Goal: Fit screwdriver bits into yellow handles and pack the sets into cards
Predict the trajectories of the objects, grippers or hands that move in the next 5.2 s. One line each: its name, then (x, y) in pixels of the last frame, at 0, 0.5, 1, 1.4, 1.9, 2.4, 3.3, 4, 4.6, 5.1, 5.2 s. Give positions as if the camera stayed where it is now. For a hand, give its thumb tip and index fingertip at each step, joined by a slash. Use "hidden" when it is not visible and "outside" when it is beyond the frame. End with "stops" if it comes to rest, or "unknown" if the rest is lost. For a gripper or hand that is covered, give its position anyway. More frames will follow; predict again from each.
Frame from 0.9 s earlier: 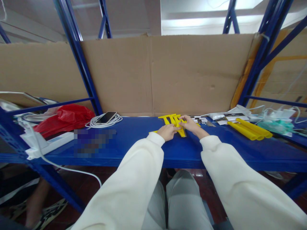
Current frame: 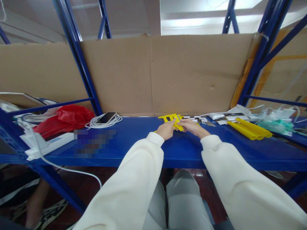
yellow T-shaped plastic handle: (174, 125) (171, 124) (166, 127) (167, 132) (165, 133) (165, 133) (167, 132) (166, 132) (163, 132) stops
left hand: (173, 128)/(175, 119) (171, 127)/(173, 118) (171, 117)/(172, 118) (175, 126)/(175, 125) (173, 125)/(173, 124) (174, 125)/(174, 124) (174, 124)/(175, 124) (175, 124)/(176, 123) (170, 123)/(170, 122) stops
right hand: (174, 123)/(175, 126) (187, 115)/(186, 118) (206, 125)/(204, 123) (203, 124)/(202, 123) (203, 125)/(201, 124) (202, 126)/(202, 123) (177, 120)/(177, 122) (176, 120)/(177, 115) (178, 120)/(178, 120) (183, 129)/(181, 126) (184, 127)/(182, 125)

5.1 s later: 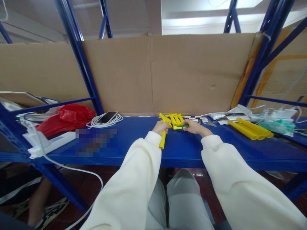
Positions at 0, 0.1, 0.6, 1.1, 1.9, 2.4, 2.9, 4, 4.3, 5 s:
green and yellow screwdriver: (180, 128) (182, 128) (184, 121) (187, 115) (186, 116) (184, 114) (185, 117) (185, 116) (184, 114) (185, 113)
right hand: (184, 129)/(181, 125) (184, 127)/(182, 125) (181, 120)/(183, 119) (189, 108)/(191, 110) (189, 109)/(191, 110) (189, 109)/(189, 109) (189, 108)/(191, 114) stops

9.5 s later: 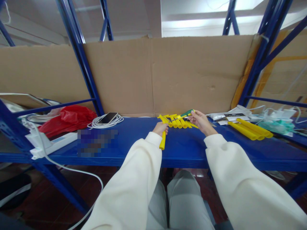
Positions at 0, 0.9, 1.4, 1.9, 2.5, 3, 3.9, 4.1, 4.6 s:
yellow T-shaped plastic handle: (164, 134) (164, 133) (164, 134) (164, 134) (164, 134) (164, 134) (163, 133) (164, 133) (163, 127)
green and yellow screwdriver: (185, 114) (185, 116) (185, 117) (186, 117) (186, 117) (188, 117) (177, 127) (176, 130) (178, 130)
right hand: (189, 110)/(191, 113) (189, 109)/(194, 116) (188, 109)/(193, 117) (189, 110)/(194, 117) (189, 109)/(197, 116) (192, 107)/(199, 115) (179, 124)/(186, 129) (179, 127)/(186, 131) (204, 127)/(202, 123)

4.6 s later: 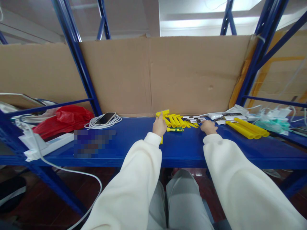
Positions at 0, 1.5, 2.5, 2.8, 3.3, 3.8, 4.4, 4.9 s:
yellow T-shaped plastic handle: (162, 127) (170, 127) (173, 126) (173, 126) (172, 126) (170, 123) stops
left hand: (163, 120)/(163, 112) (172, 129)/(175, 123) (172, 128)/(175, 124) (172, 128)/(175, 124) (171, 128)/(175, 123) (170, 125)/(173, 119) (169, 128)/(176, 118) (169, 128)/(175, 118)
right hand: (202, 126)/(200, 123) (199, 125)/(200, 122) (178, 125)/(179, 125) (179, 125)/(179, 126) (178, 124)/(178, 125) (178, 121)/(177, 121) (179, 116)/(178, 118) (178, 118)/(179, 119)

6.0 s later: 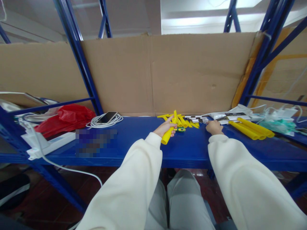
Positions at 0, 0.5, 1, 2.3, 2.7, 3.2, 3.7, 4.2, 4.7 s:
green and yellow screwdriver: (179, 130) (179, 130) (179, 130) (179, 130) (179, 130) (179, 130) (181, 127) (182, 123) (189, 116)
left hand: (177, 125)/(173, 115) (177, 126)/(174, 116) (177, 126)/(174, 116) (179, 128)/(177, 117) (181, 128)/(178, 117) (180, 127)/(179, 115) (174, 123)/(168, 114) (173, 125)/(168, 116) (171, 126)/(167, 118)
right hand: (207, 126)/(205, 123) (205, 125)/(205, 125) (204, 127)/(202, 126) (180, 117)/(182, 118) (180, 117)/(183, 117) (180, 116)/(180, 113) (179, 130)/(180, 127) (180, 123)/(181, 122) (192, 108)/(194, 113)

